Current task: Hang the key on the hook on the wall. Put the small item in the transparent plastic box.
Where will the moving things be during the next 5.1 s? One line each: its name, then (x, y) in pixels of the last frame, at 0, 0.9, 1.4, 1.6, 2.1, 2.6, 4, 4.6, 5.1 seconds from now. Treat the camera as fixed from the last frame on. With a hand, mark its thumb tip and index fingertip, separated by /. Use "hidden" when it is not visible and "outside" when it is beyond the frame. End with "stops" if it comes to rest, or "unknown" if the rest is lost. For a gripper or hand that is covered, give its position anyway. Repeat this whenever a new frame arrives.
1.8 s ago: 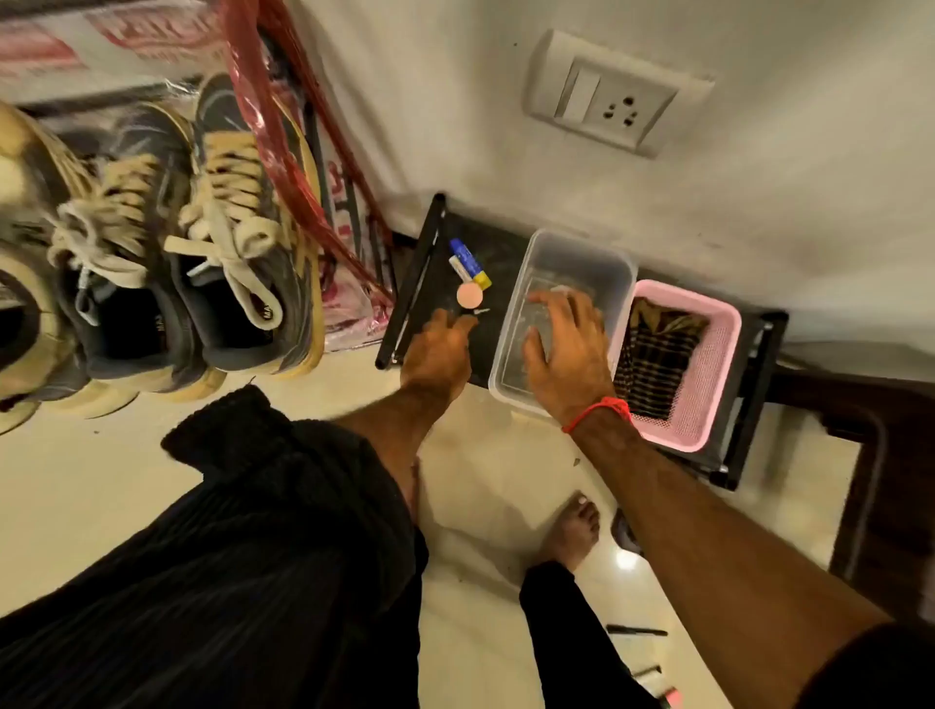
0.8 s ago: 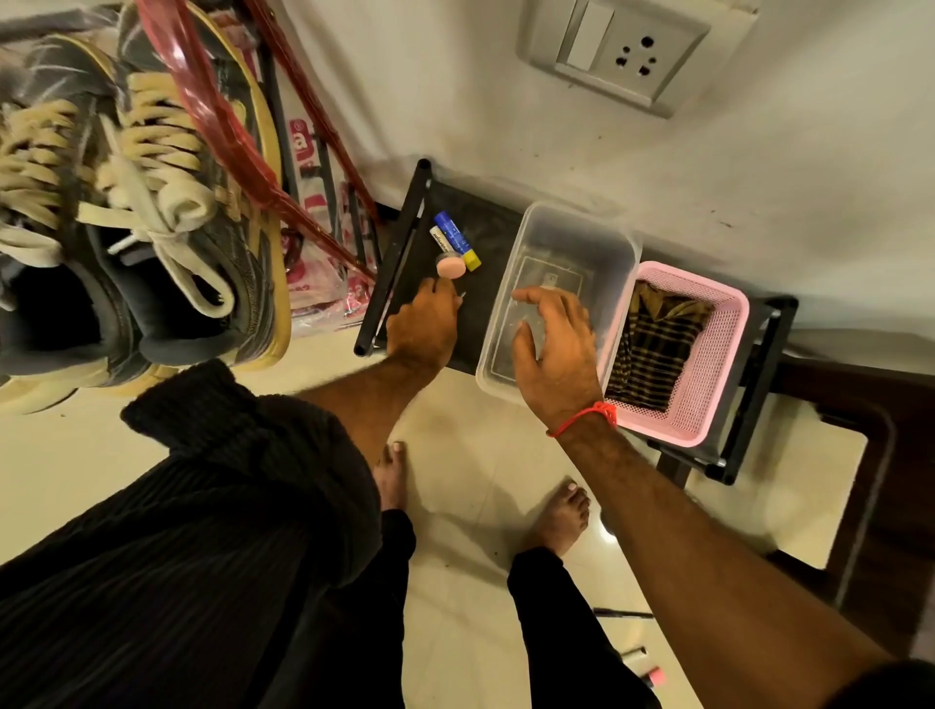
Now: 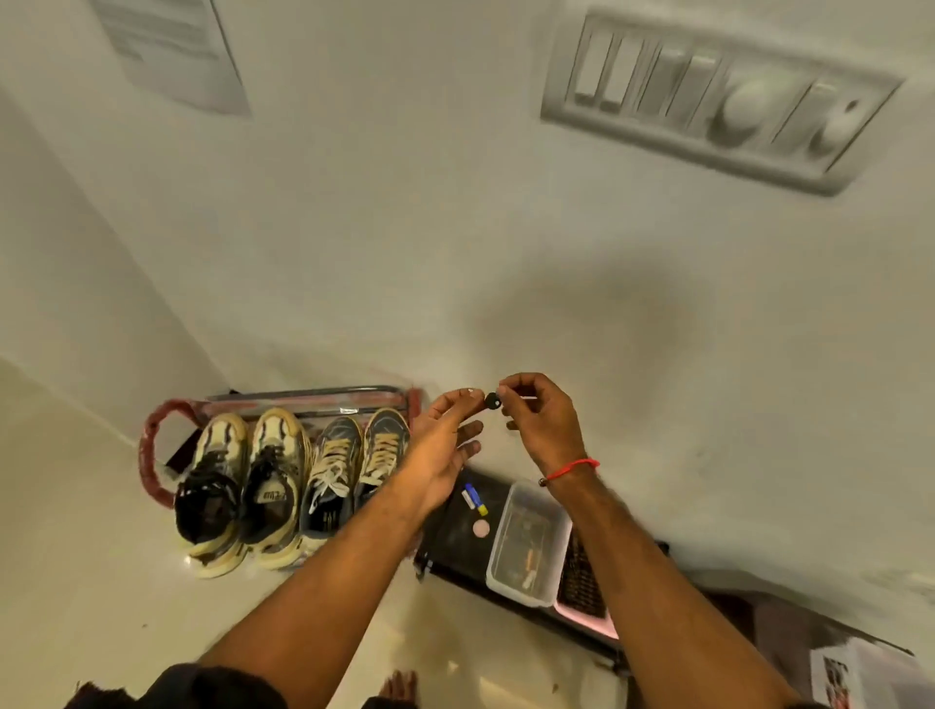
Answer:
black-headed key: (492, 401) (430, 87) outside outside outside outside hidden hidden hidden
left hand: (480, 397)/(479, 395) (417, 103)/(421, 112) outside outside outside (429, 59)/(433, 60) (479, 550)/(483, 538) (498, 560)/(495, 550) (471, 540)/(477, 533)
right hand: (500, 390)/(501, 385) (508, 170)/(490, 155) (514, 127)/(492, 110) (521, 131)/(499, 118) (514, 145)/(492, 135) (533, 159)/(513, 146) (547, 529)/(538, 522) (554, 569)/(551, 558) (518, 593)/(518, 566)

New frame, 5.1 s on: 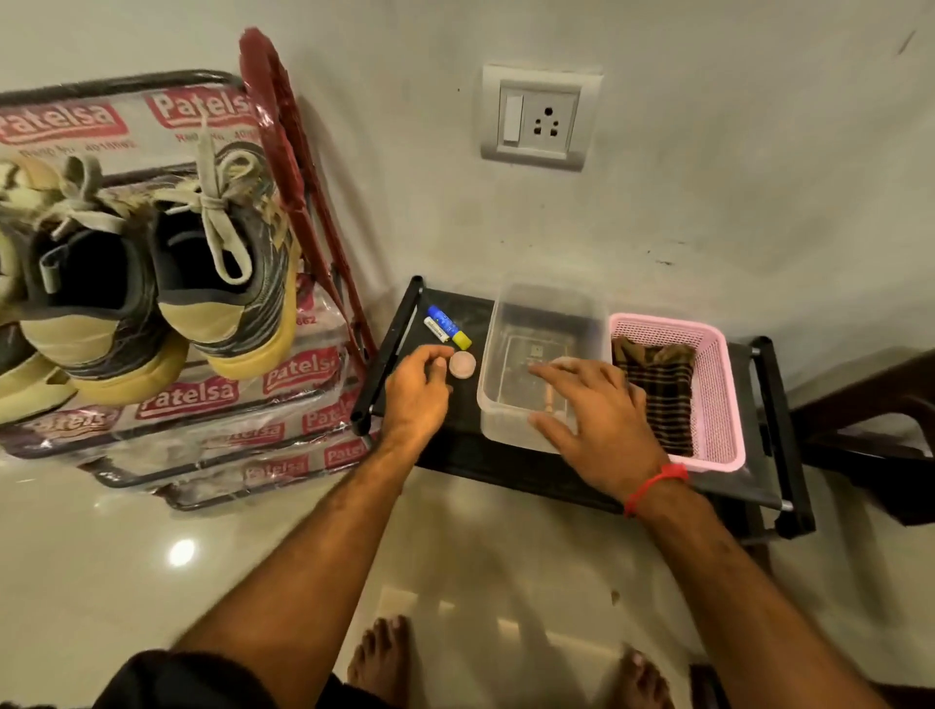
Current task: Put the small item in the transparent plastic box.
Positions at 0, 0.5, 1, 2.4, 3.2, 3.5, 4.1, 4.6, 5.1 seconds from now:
transparent plastic box: (541, 365) (573, 333) (576, 321) (548, 376) stops
small white battery: (554, 422) (554, 422) hidden (528, 358) (528, 358) (527, 377) (532, 346) (535, 342) (537, 337)
small orange battery: (549, 395) (549, 395) hidden (494, 337) (512, 344) (503, 327) (516, 350) stops
left hand: (442, 360)/(452, 351) (510, 406)/(507, 400) (553, 404)/(541, 377) (502, 343)/(491, 321) (517, 324)/(499, 328) (506, 322)/(487, 325) (425, 340)/(437, 327) (417, 361)/(420, 345) (403, 345)/(403, 337)
right hand: (539, 414)/(533, 371) (599, 362)/(596, 348) (602, 358)/(600, 341) (549, 350)/(558, 346) (537, 359)/(545, 350) (546, 358)/(547, 351) (549, 349)/(536, 341) (447, 312)/(443, 302) (425, 328)/(439, 313)

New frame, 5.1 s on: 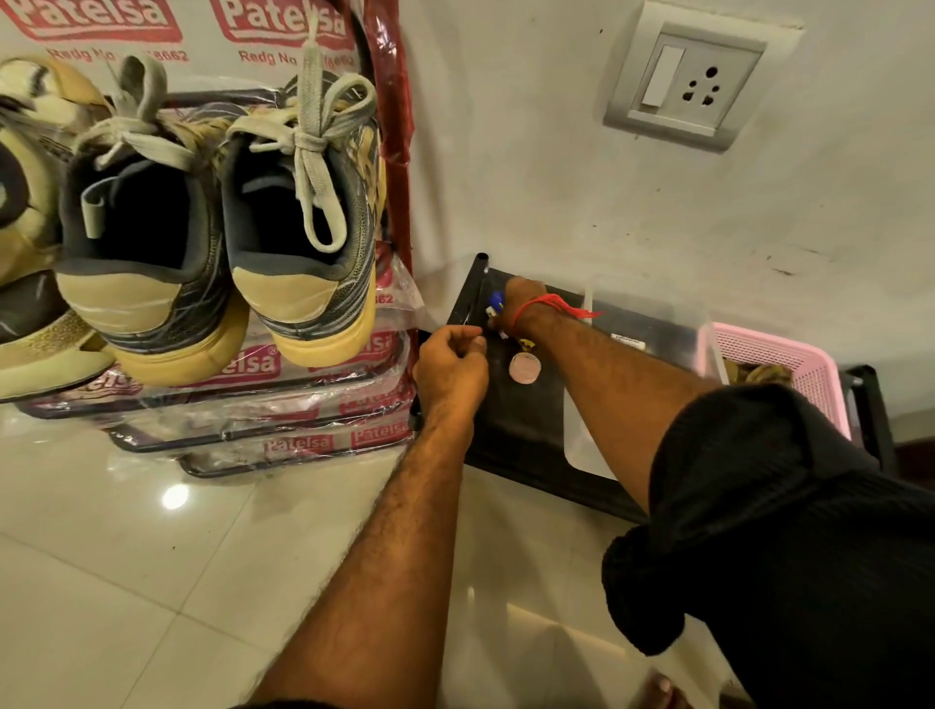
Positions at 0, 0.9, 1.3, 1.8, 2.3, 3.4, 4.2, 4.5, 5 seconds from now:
transparent plastic box: (625, 365) (625, 365) (625, 365) (625, 365) (625, 365) (625, 365) (607, 352) (600, 357) (640, 364)
blue and yellow glue stick: (503, 307) (624, 356) (594, 334) stops
small white eraser: (492, 314) (610, 319) (609, 334) (627, 330) (615, 352) stops
small round pink container: (524, 368) (524, 368) (524, 368) (524, 368) (524, 368) (617, 391) (575, 352) stops
left hand: (476, 336)/(477, 327) (614, 321)/(602, 311) (611, 327)/(592, 315) (571, 315)/(569, 304) (519, 323)/(524, 313) (613, 354)/(611, 321) (533, 366)/(541, 304) (520, 368)/(516, 308) (543, 365)/(532, 314)
right hand: (494, 316)/(509, 300) (624, 376)/(630, 353) (638, 305)/(629, 307) (629, 344)/(628, 325) (629, 336)/(623, 331) (625, 401)/(615, 374) (641, 392)/(646, 369) (631, 382)/(631, 358) (671, 377)/(672, 354)

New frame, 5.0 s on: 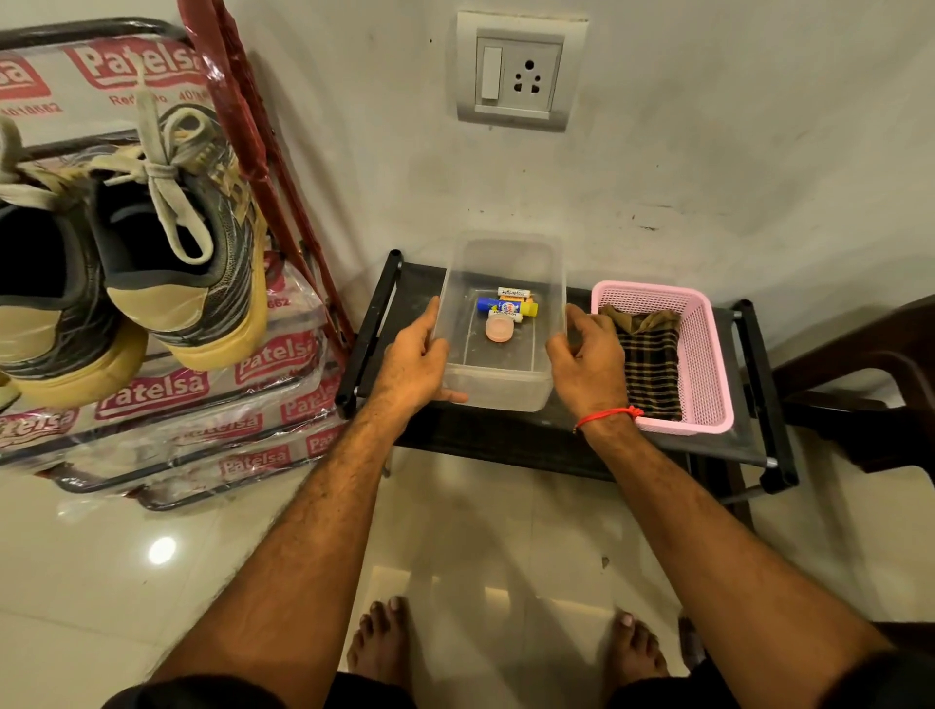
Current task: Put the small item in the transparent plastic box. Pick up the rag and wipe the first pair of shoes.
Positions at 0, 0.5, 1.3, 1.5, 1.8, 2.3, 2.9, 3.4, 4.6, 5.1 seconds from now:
brown and black striped rag: (646, 363) (646, 363) (654, 352) (660, 358) (740, 356) hidden outside (542, 422) (610, 513) (597, 525)
grey sneaker with yellow sole: (181, 240) (181, 240) (181, 240) (181, 240) (181, 240) (181, 240) (181, 240) (181, 240) (181, 240) (201, 226)
left hand: (441, 341)/(429, 297) (457, 333)/(427, 286) (629, 375)/(638, 354) (626, 376)/(629, 353) (650, 346)/(641, 323) (679, 460)/(641, 436) (537, 536)/(528, 456) (473, 417)/(459, 358) (239, 326)/(234, 287) (248, 266)/(202, 283)
right hand: (555, 334)/(557, 313) (599, 318)/(590, 320) (652, 380)/(670, 344) (662, 347)/(665, 331) (739, 315)/(743, 282) (829, 506)/(786, 418) (637, 506)/(647, 379) (563, 418)/(566, 337) (594, 382)/(568, 349) (577, 424)/(536, 362)

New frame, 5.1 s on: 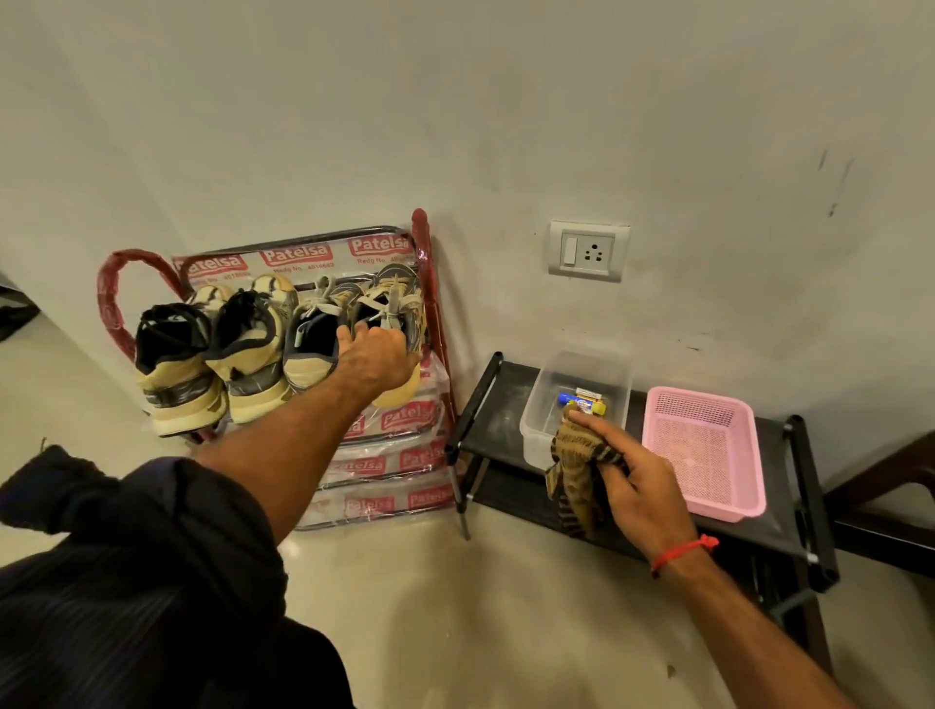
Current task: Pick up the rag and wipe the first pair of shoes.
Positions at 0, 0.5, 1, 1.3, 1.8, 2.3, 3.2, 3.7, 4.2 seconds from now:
brown and black striped rag: (581, 471) (597, 456) (652, 488) (626, 517) (557, 524) (537, 531) (566, 515) (532, 564) (563, 521)
grey sneaker with yellow sole: (392, 329) (347, 326) (498, 466) (520, 496) (523, 528) (531, 548) (534, 524) (513, 518) (518, 523)
left hand: (418, 351)/(392, 359) (343, 267)/(352, 293) (487, 427)/(507, 442) (510, 457)/(517, 488) (514, 448)/(536, 498) (532, 454)/(533, 518) (530, 461)/(555, 443) (522, 456)/(546, 447) (522, 456)/(544, 454)
right hand: (601, 460)/(574, 414) (612, 442)/(603, 387) (667, 436)/(652, 420) (612, 473)/(608, 444) (561, 510)/(558, 481) (540, 532)/(525, 500) (558, 510)/(547, 478) (537, 563)/(514, 526) (554, 528)/(532, 490)

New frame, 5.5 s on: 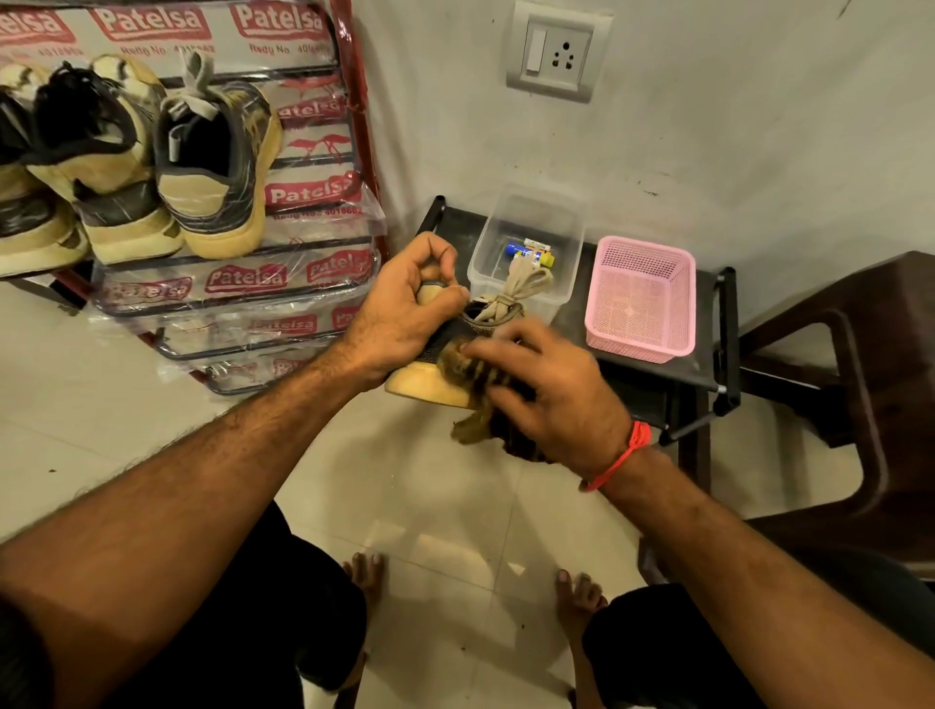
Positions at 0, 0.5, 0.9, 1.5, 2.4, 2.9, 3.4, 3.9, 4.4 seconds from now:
brown and black striped rag: (479, 386) (536, 348) (475, 369) (473, 367) (549, 345) (482, 395) (516, 369) (490, 381) (564, 341)
grey sneaker with yellow sole: (456, 351) (472, 349) (463, 346) (459, 348) (466, 338) (454, 340) (453, 333) (455, 353) (477, 357)
left hand: (463, 291)/(454, 279) (467, 291)/(456, 283) (476, 268)/(464, 273) (467, 269)/(458, 270) (443, 281)/(418, 265) (444, 281)/(423, 266) (432, 273)/(407, 263) (452, 291)/(430, 281) (452, 289)/(427, 279)
right hand: (492, 384)/(472, 345) (525, 340)/(510, 305) (479, 375)/(465, 337) (483, 385)/(460, 351) (547, 326)/(531, 291) (507, 370)/(486, 338) (510, 363)/(496, 331) (513, 351)/(499, 316) (556, 321)/(549, 289)

